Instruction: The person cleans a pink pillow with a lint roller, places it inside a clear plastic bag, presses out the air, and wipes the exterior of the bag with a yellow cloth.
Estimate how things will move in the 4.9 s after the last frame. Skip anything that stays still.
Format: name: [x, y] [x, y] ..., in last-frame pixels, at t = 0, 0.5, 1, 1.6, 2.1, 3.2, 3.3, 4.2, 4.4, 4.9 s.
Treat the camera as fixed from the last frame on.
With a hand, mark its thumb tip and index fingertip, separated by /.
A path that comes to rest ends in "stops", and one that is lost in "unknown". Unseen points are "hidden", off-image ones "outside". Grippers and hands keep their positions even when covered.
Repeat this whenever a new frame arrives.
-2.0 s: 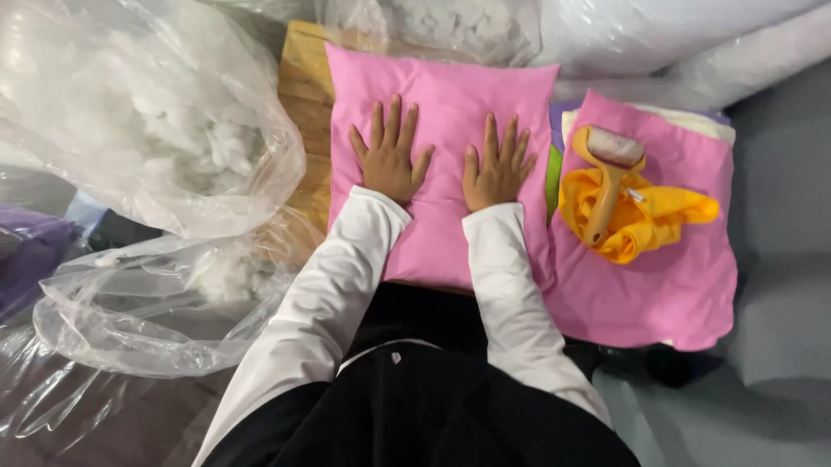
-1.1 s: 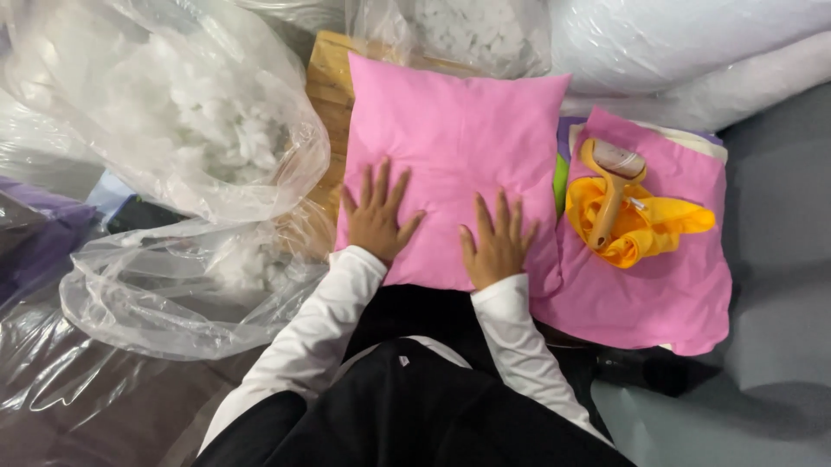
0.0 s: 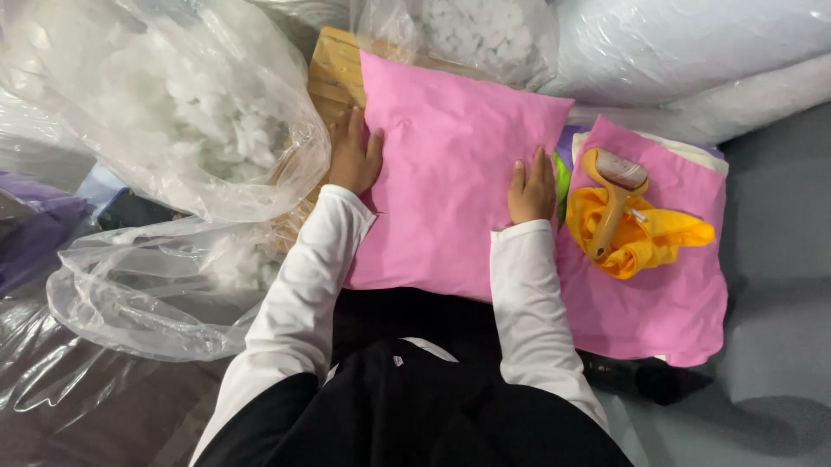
pink stuffed pillow: [453, 182] [455, 185] [455, 185] [451, 191] [480, 176] [465, 194] [465, 194] [465, 194] [465, 194] [458, 200]
left hand: [383, 131]/[359, 108] [447, 186]/[447, 150] [441, 257]/[438, 213] [406, 170]/[375, 141] [391, 169]/[391, 146] [490, 167]/[494, 119] [474, 170]/[476, 130] [442, 143]/[411, 106] [464, 203]/[461, 162] [377, 201]/[353, 174]
right hand: [517, 163]/[541, 144] [472, 193]/[488, 162] [444, 261]/[453, 227] [527, 179]/[549, 170] [561, 207]/[568, 183] [495, 173]/[508, 143] [485, 175]/[498, 146] [510, 155]/[529, 133] [483, 190]/[498, 162] [516, 256]/[522, 229]

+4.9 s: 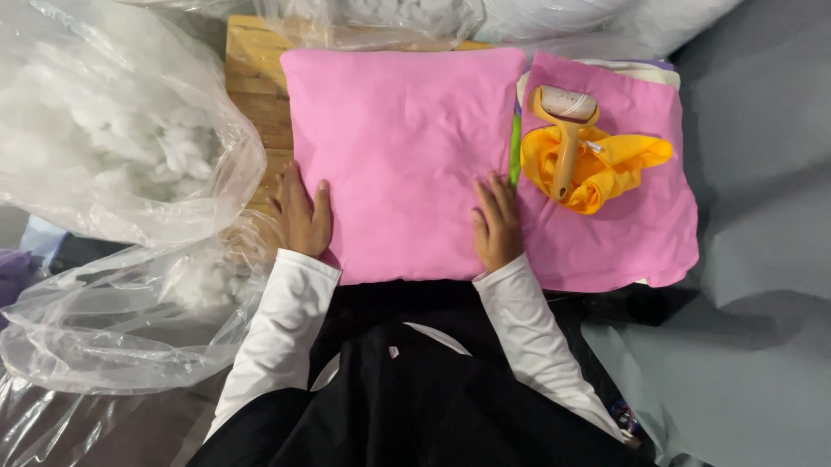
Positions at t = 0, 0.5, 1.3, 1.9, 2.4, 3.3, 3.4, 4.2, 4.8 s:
pink stuffed pillow: [405, 165] [397, 165] [403, 152] [409, 158] [404, 154] [407, 146] [405, 141] [401, 151] [401, 151]
lint roller with yellow handle: [567, 128] [571, 121] [322, 80] [398, 244] [434, 196] [398, 99] [412, 161] [485, 167] [486, 78]
left hand: [325, 185]/[294, 162] [263, 193]/[288, 187] [301, 180]/[296, 161] [299, 181]/[303, 162] [335, 194]/[291, 151] [336, 187]/[308, 165] [336, 187]/[308, 166] [447, 242]/[435, 177] [444, 239]/[428, 174]
right hand: [474, 209]/[474, 180] [569, 159]/[600, 110] [330, 116]/[320, 80] [412, 292]/[397, 257] [437, 238]/[436, 203] [398, 134]/[399, 98] [415, 198]/[413, 165] [490, 203]/[496, 173] [482, 105]/[488, 71]

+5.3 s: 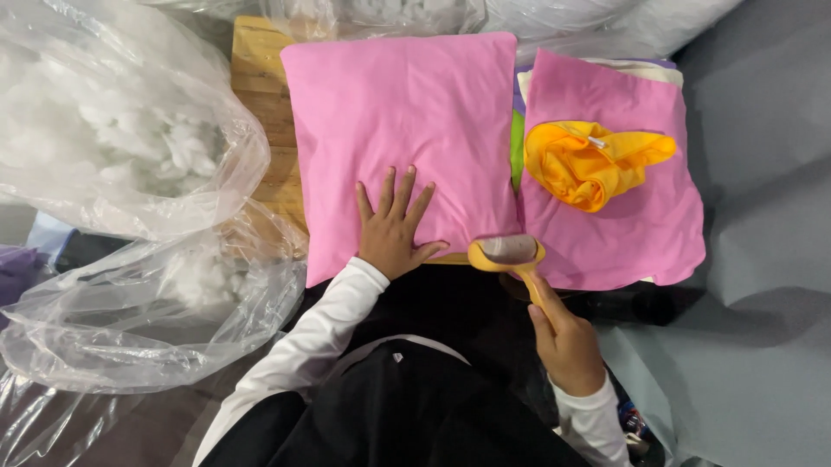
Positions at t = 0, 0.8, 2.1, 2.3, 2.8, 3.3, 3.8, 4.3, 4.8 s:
lint roller with yellow handle: [517, 267] [415, 69] [364, 90] [353, 65] [418, 223] [412, 233] [321, 90] [425, 226] [429, 241]
left hand: [453, 247]/[433, 183] [414, 236]/[390, 179] [386, 204]/[354, 162] [384, 204]/[352, 163] [382, 215]/[371, 191] [329, 199]/[308, 176] [334, 202]/[314, 176] [329, 202]/[314, 176] [310, 209]/[301, 178]
right hand: [534, 311]/[535, 273] [412, 104]/[414, 67] [370, 127]/[364, 94] [357, 101]/[353, 67] [420, 263]/[416, 231] [420, 277]/[413, 245] [326, 128]/[316, 97] [444, 266]/[430, 238] [466, 264]/[451, 257]

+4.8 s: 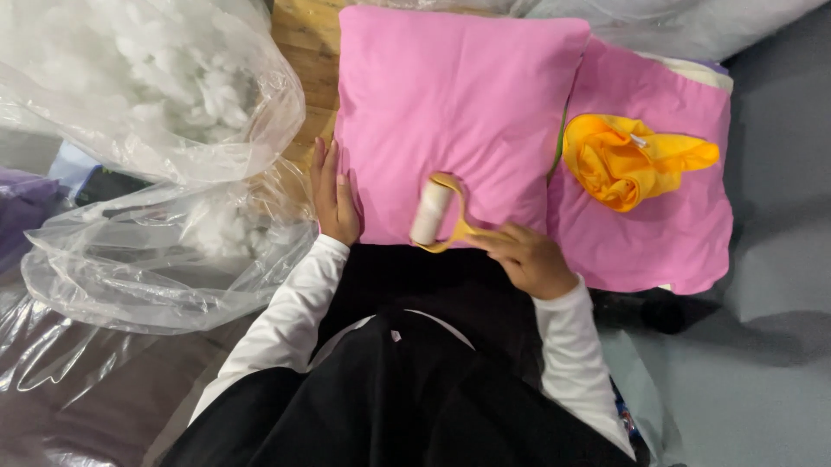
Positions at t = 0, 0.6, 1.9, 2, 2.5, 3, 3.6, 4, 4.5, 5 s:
lint roller with yellow handle: [456, 224] [525, 235] [579, 224] [563, 194] [439, 138] [568, 172] [429, 97] [565, 136] [421, 60] [542, 79]
left hand: [340, 177]/[334, 144] [355, 175]/[347, 150] [351, 135]/[316, 119] [357, 117]/[332, 103] [367, 130]/[360, 108] [370, 123]/[347, 103] [356, 94]/[352, 69] stops
right hand: [490, 252]/[476, 243] [562, 262]/[542, 245] [626, 236]/[612, 231] [612, 197]/[603, 217] [476, 118]/[482, 143] [610, 164]/[613, 191] [466, 75]/[472, 105] [611, 121]/[615, 148] [459, 31]/[470, 56] [589, 55]/[592, 84]

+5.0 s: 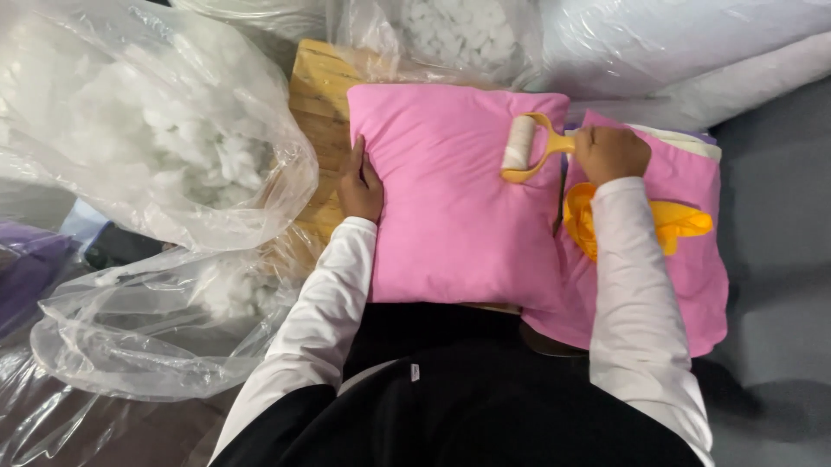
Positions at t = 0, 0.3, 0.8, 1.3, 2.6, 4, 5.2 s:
pink stuffed pillow: [461, 195] [461, 195] [461, 195] [461, 195] [437, 201] [444, 204] [444, 204]
lint roller with yellow handle: [544, 144] [584, 140] [437, 121] [578, 146] [619, 285] [450, 290] [481, 204]
left hand: [365, 154]/[360, 133] [365, 154]/[360, 133] [367, 156]/[361, 135] [357, 162]/[344, 142] [534, 245]/[551, 181] [359, 204]/[343, 181] [432, 243]/[416, 200]
right hand: [588, 126]/[591, 150] [630, 135]/[631, 157] [473, 96]/[482, 123] [630, 138]/[629, 163] [598, 310]/[598, 321] [456, 324]/[451, 296] [481, 240]/[483, 209]

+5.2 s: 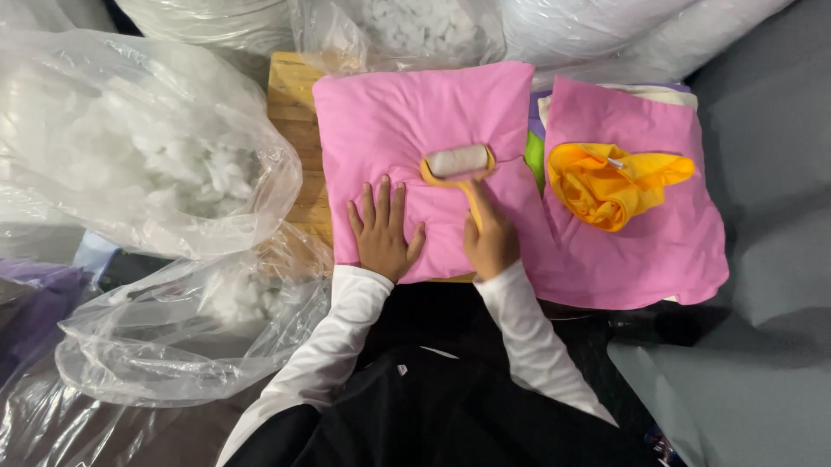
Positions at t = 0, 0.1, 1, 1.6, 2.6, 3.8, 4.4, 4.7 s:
lint roller with yellow handle: [465, 179] [480, 225] [498, 90] [530, 267] [424, 150] [366, 129] [490, 287] [408, 222]
left hand: [424, 224]/[402, 184] [421, 225]/[402, 185] [475, 259]/[470, 219] [475, 261]/[470, 218] [433, 247]/[392, 201] [389, 236]/[358, 205] [344, 247]/[330, 216] [349, 257]/[333, 214]
right hand: [470, 214]/[467, 183] [486, 262]/[482, 229] [495, 118]/[504, 88] [532, 301]/[539, 269] [430, 178]/[424, 147] [374, 159]/[362, 129] [508, 319]/[494, 286] [424, 250]/[409, 223]

